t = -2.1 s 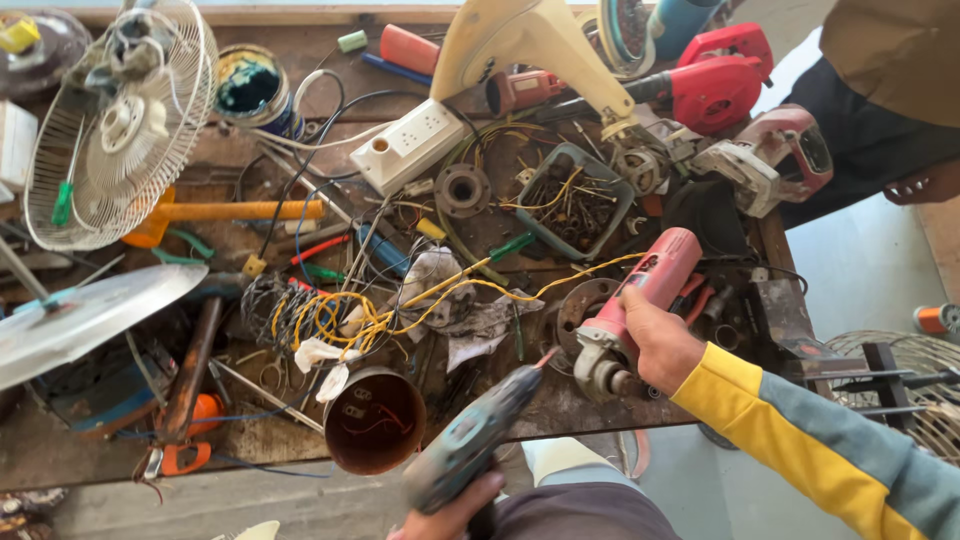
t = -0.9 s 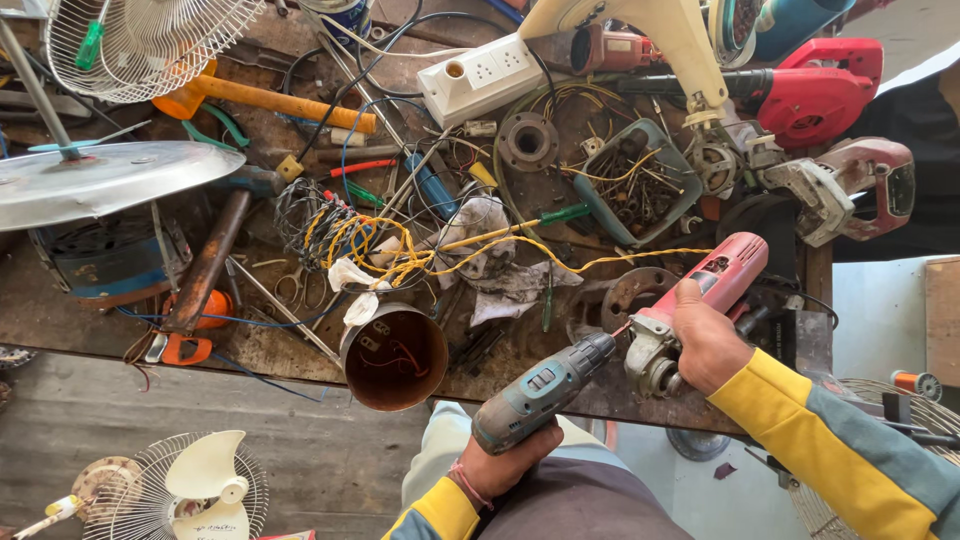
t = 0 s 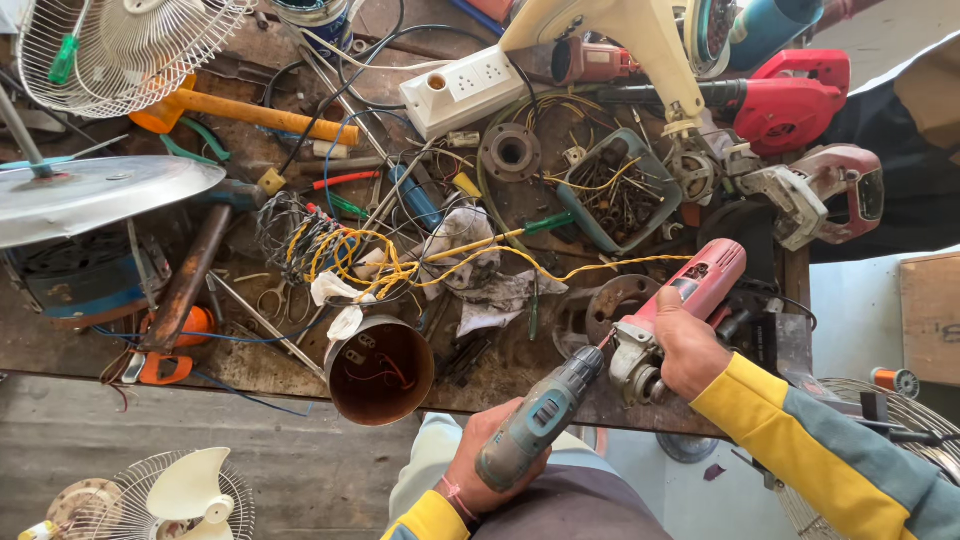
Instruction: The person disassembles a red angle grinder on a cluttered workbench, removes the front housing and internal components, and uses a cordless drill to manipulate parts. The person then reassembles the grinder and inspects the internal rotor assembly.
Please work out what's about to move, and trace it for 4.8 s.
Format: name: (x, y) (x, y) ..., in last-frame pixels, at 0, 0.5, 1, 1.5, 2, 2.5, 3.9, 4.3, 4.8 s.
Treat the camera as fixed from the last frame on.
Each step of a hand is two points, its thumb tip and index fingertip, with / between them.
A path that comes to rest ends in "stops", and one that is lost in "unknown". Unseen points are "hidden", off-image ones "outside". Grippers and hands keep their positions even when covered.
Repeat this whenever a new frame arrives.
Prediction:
pink-red angle grinder body: (694, 287) (696, 282) (680, 283) (676, 272) (661, 269) (664, 268) (663, 266) stops
grey-blue cordless drill: (540, 420) (529, 411) (495, 399) (481, 403) (519, 427) stops
metal grinder gear head with rotor: (636, 361) (637, 357) (606, 344) (602, 326) (583, 320) stops
left hand: (546, 449)/(541, 427) (543, 446)/(542, 420) (520, 439)/(528, 411) (509, 439)/(507, 431) (545, 472)/(540, 446) (549, 468)/(544, 448) (549, 462)/(547, 437) (548, 462)/(544, 441) (546, 467)/(543, 445)
right hand: (673, 287)/(656, 299) (669, 285)/(651, 299) (646, 289)/(629, 300) (635, 271)/(618, 290) (611, 268)/(599, 287) (614, 266)/(595, 287) (616, 269)/(602, 286) stops

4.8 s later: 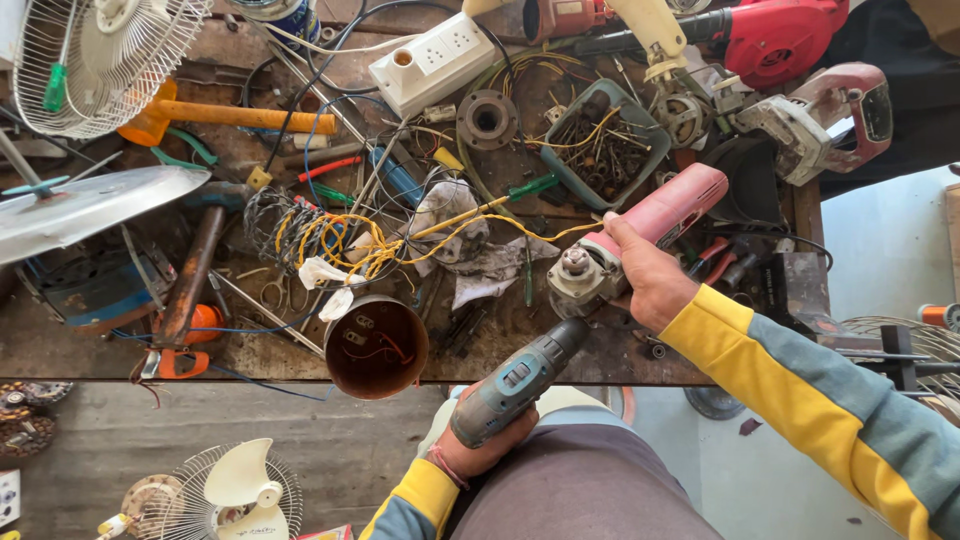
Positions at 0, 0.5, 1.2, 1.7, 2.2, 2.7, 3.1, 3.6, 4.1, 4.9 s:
pink-red angle grinder body: (663, 212) (665, 237) (715, 249) stops
grey-blue cordless drill: (514, 384) (508, 397) (509, 401) (451, 351) (463, 211) (510, 220) stops
metal grinder gear head with rotor: (581, 278) (599, 306) (643, 316) stops
left hand: (535, 422)/(532, 401) (532, 431)/(530, 408) (553, 443)/(559, 412) (489, 389)/(491, 350) (483, 223)/(495, 194) (675, 293)/(652, 286) (598, 311)/(595, 302) (578, 331)/(585, 323) (610, 358)/(608, 345) (609, 440)/(602, 437)
right hand: (611, 216)/(598, 237) (641, 255)/(617, 271) (618, 340)/(617, 341) (659, 361)/(644, 367) (672, 333)/(661, 333) (670, 335)/(664, 337) (660, 379)/(652, 381) (654, 394)/(652, 395) (673, 413)/(668, 414) (577, 490)/(568, 488)

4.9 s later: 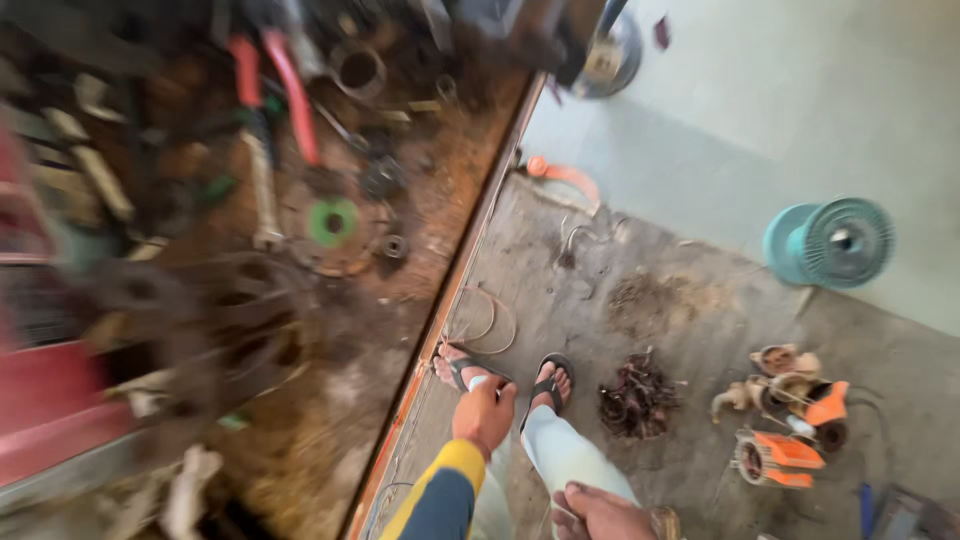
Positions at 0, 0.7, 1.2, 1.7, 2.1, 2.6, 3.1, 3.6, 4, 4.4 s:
pink-red angle grinder body: (45, 345) (45, 345) (45, 345) (45, 345) (45, 345) (45, 345) (45, 345) (226, 200) (232, 196) (225, 208)
left hand: (515, 390)/(512, 391) (473, 261)/(461, 259) (543, 406)/(539, 398) (399, 223)/(405, 217) (354, 176)/(351, 159) (325, 105)/(321, 86) outside outside outside outside
right hand: (566, 476)/(558, 487) (554, 435)/(548, 442) (543, 411)/(537, 421) (466, 258)/(456, 270) (413, 185)/(405, 197) (435, 148)/(426, 157) (318, 194)/(313, 224) outside/(74, 342) outside/(95, 321) outside/(112, 319)

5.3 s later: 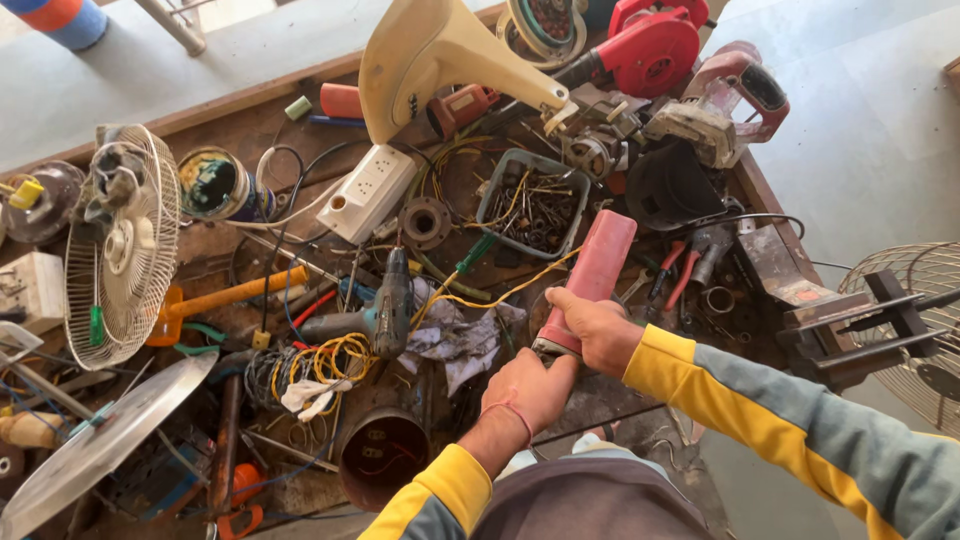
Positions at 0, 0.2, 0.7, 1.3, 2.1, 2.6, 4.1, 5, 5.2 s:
pink-red angle grinder body: (590, 279) (584, 279) (580, 282) (575, 280) (568, 284) (566, 282) (592, 312) stops
metal grinder gear head with rotor: (547, 357) (545, 361) (545, 366) (554, 375) (546, 400) (488, 475) (501, 469) (538, 464) (532, 466)
left hand: (568, 357)/(534, 375) (565, 361)/(532, 378) (567, 368)/(535, 387) (583, 385)/(528, 352) (578, 427)/(510, 379) (510, 516)/(461, 448) outside/(494, 456) (504, 478)/(527, 450) (472, 413)/(481, 381)
right hand: (551, 292)/(574, 310) (546, 294)/(571, 311) (541, 300)/(554, 310) (534, 296)/(550, 313) (531, 299)/(544, 311) (535, 293)/(546, 305) (512, 423)/(504, 416) (510, 419)/(514, 428) (508, 428)/(508, 431)

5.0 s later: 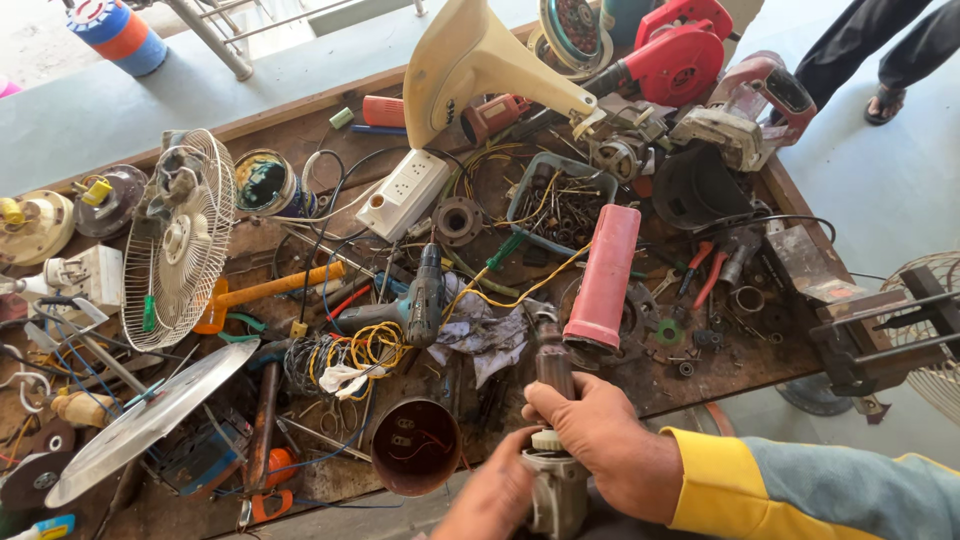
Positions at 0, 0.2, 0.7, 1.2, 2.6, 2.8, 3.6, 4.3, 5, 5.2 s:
metal grinder gear head with rotor: (554, 457) (548, 460) (539, 467) (539, 468) (541, 466) (539, 473) (545, 469) (547, 462) (547, 463) (551, 450)
left hand: (522, 446)/(543, 426) (491, 381)/(500, 355) (511, 314)/(534, 320) (500, 306)/(526, 328) (495, 314)/(525, 316) (487, 313)/(521, 325) (490, 269)/(483, 283) (517, 306)/(529, 317) (519, 307)/(538, 315) (513, 342)/(536, 343)
right hand: (527, 389)/(530, 400) (525, 398)/(526, 404) (508, 419)/(517, 411) (503, 417)/(511, 416) (513, 413)/(518, 415) (509, 417)/(515, 422) (517, 414)/(523, 416) (519, 412)/(525, 409) (518, 403)/(523, 405) (526, 384)/(528, 387)

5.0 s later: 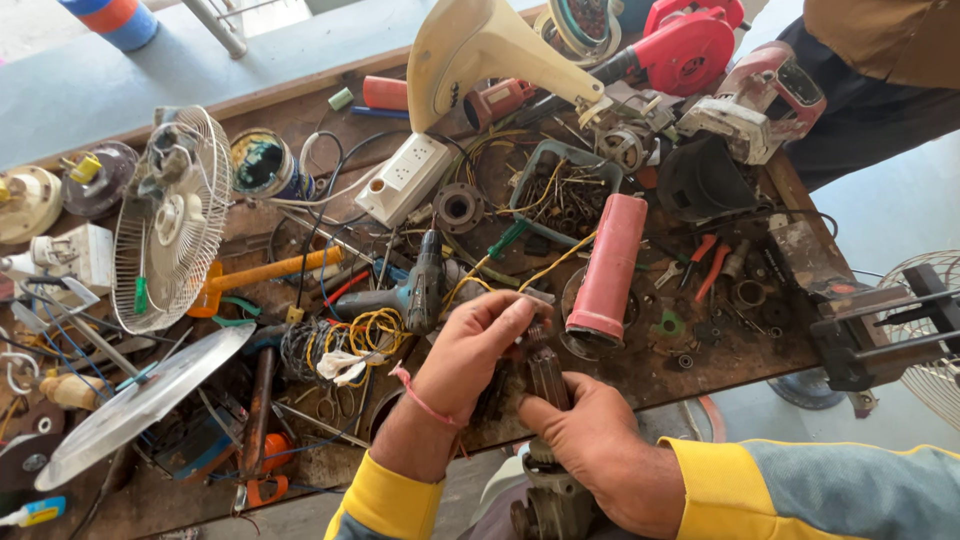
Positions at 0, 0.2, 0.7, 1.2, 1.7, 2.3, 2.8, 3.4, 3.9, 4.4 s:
metal grinder gear head with rotor: (549, 462) (554, 449) (536, 422) (537, 419) (538, 423) (539, 431) (543, 442) (547, 447) (541, 454) (545, 455)
left hand: (525, 305)/(543, 313) (518, 341)/(541, 341) (564, 474)/(527, 379) (564, 469)/(523, 373) (562, 475)/(528, 368) (563, 483)/(535, 365) (564, 494)/(547, 379) (557, 506)/(554, 395) (541, 503)/(554, 404) (551, 507)/(557, 403)
right hand: (521, 401)/(526, 403) (530, 383)/(531, 385) (530, 356)/(529, 357) (591, 378)/(565, 357) (603, 362)/(585, 350) (599, 358)/(585, 349) (594, 345)/(583, 347) (575, 359)/(581, 352) (572, 369)/(568, 353) (569, 366)/(580, 356)

